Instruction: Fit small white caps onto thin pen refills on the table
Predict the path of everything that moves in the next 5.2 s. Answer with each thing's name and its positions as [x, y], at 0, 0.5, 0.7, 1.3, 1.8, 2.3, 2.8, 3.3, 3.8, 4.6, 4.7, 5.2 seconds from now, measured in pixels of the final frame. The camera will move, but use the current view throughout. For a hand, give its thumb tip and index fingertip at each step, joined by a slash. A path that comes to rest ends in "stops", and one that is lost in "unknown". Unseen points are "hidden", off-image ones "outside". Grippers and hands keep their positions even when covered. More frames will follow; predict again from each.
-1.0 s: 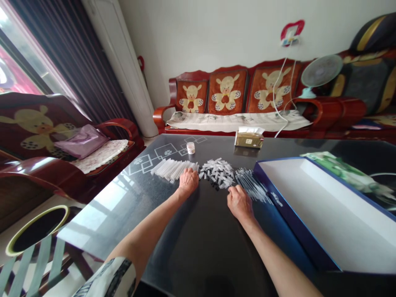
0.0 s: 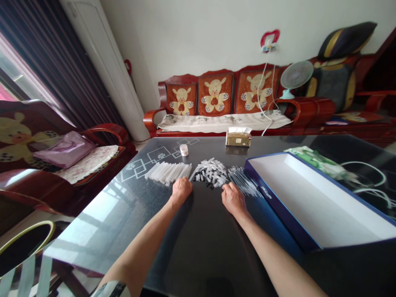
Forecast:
translucent white pen barrel: [191, 179] [186, 179] [185, 175] [192, 183] [191, 197] [191, 193] [194, 189] [195, 187] stops
thin pen refill: hidden hidden hidden hidden hidden hidden [233, 180] [226, 187] [224, 176] [220, 178] [219, 179] hidden
left hand: [188, 181]/[188, 183] [182, 180]/[181, 177] [183, 175]/[181, 172] [196, 184]/[198, 179] [201, 190]/[203, 183] [204, 188]/[207, 184] [207, 184]/[207, 184] [208, 182]/[208, 181] [210, 183]/[210, 181] stops
right hand: [226, 190]/[223, 190] [226, 190]/[223, 190] [226, 190]/[223, 190] [227, 190]/[223, 189] [227, 189]/[223, 188] [232, 179]/[234, 182] [234, 179]/[234, 180] [224, 175]/[223, 173] [222, 175]/[220, 176] [213, 181]/[213, 183] [213, 182]/[212, 182] [225, 174]/[227, 175]

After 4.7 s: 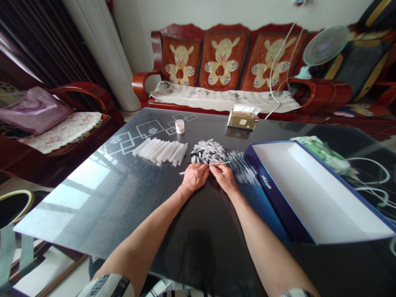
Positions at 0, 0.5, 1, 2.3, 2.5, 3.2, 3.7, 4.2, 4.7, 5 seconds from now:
left hand: [208, 169]/[207, 169] [208, 169]/[208, 167] [202, 167]/[204, 161] [206, 169]/[208, 166] [207, 168]/[209, 164] [207, 169]/[209, 164] [207, 170]/[209, 165] [208, 170]/[208, 167] [208, 170]/[208, 170] [208, 170]/[208, 170]
right hand: [211, 167]/[210, 167] [226, 160]/[227, 160] [214, 168]/[210, 165] [211, 169]/[210, 166] [212, 168]/[212, 165] [211, 168]/[211, 165] [212, 168]/[210, 164] [211, 168]/[210, 166] [212, 164]/[211, 171] [211, 168]/[211, 168]

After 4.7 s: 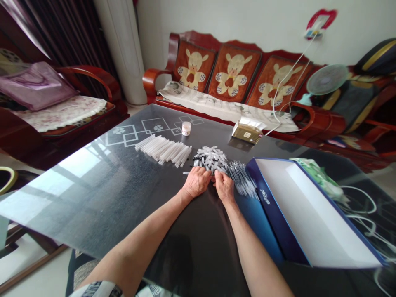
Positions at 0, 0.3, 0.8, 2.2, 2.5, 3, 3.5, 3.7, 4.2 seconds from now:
translucent white pen barrel: [198, 173] [198, 173] [198, 173] [198, 173] [198, 173] [198, 173] [198, 173] [201, 172] [193, 161]
left hand: [211, 176]/[209, 176] [211, 176]/[210, 176] [211, 176]/[210, 176] [211, 177]/[210, 176] [211, 177]/[210, 176] [211, 177]/[209, 177] [211, 176]/[209, 176] [210, 175]/[209, 171] [197, 159]/[199, 159]
right hand: [216, 171]/[213, 178] [215, 174]/[213, 174] [216, 174]/[214, 174] [215, 173]/[213, 175] [215, 173]/[213, 176] [215, 173]/[212, 177] [214, 172]/[212, 176] [221, 169]/[218, 173] [210, 177]/[206, 177]

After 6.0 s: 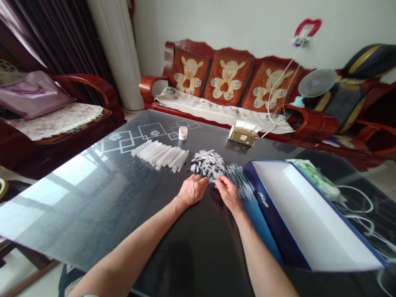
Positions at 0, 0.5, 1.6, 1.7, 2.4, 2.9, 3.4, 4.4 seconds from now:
translucent white pen barrel: [199, 181] [203, 178] [201, 180] [202, 180] [213, 175] [240, 178] [265, 182] hidden
left hand: [207, 183]/[207, 180] [210, 179]/[209, 183] [208, 180]/[209, 182] [208, 180]/[209, 181] [212, 180]/[212, 172] [199, 173]/[201, 167] [197, 173]/[200, 170] [176, 160]/[178, 159]

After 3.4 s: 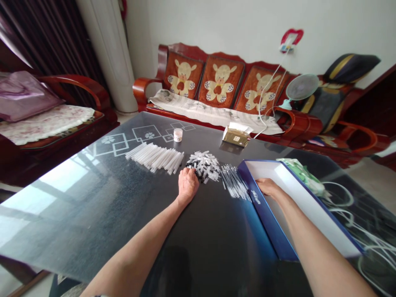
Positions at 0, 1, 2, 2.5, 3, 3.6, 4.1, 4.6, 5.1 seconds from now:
thin pen refill: hidden hidden [227, 176] [226, 169] [223, 173] [220, 172] [212, 171] hidden hidden
left hand: [193, 174]/[195, 172] [171, 162]/[173, 161] [195, 184]/[199, 184] [202, 178]/[204, 176] [204, 179]/[203, 177] [204, 179]/[204, 176] [205, 175]/[202, 178] [207, 176]/[209, 171] [196, 168]/[201, 160]
right hand: [254, 182]/[253, 185] [237, 175]/[234, 174] [224, 178]/[225, 181] [226, 170]/[226, 169] [223, 172]/[220, 173] [216, 173]/[213, 174] [217, 172]/[214, 169] [223, 170]/[223, 171] [212, 176]/[209, 173]

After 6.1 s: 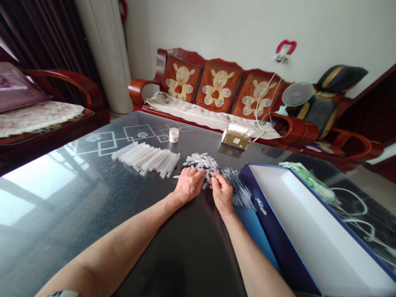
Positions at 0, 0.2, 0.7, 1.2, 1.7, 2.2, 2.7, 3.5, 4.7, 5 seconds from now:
translucent white pen barrel: [189, 175] [189, 175] [190, 176] [190, 176] [190, 176] [190, 176] [190, 177] [190, 177] [196, 168] [193, 169]
left hand: [204, 176]/[206, 173] [204, 177]/[206, 174] [205, 179]/[207, 175] [204, 179]/[205, 177] [205, 179]/[205, 178] [205, 180]/[205, 179] [205, 181]/[205, 180] [206, 182]/[205, 181] [201, 167]/[200, 164] [198, 168]/[199, 164]
right hand: [213, 177]/[210, 174] [212, 178]/[209, 174] [211, 178]/[208, 175] [209, 179]/[207, 175] [211, 176]/[208, 179] [211, 176]/[208, 181] [211, 176]/[208, 181] [210, 176]/[208, 184] [199, 186]/[197, 187] [212, 179]/[209, 179]

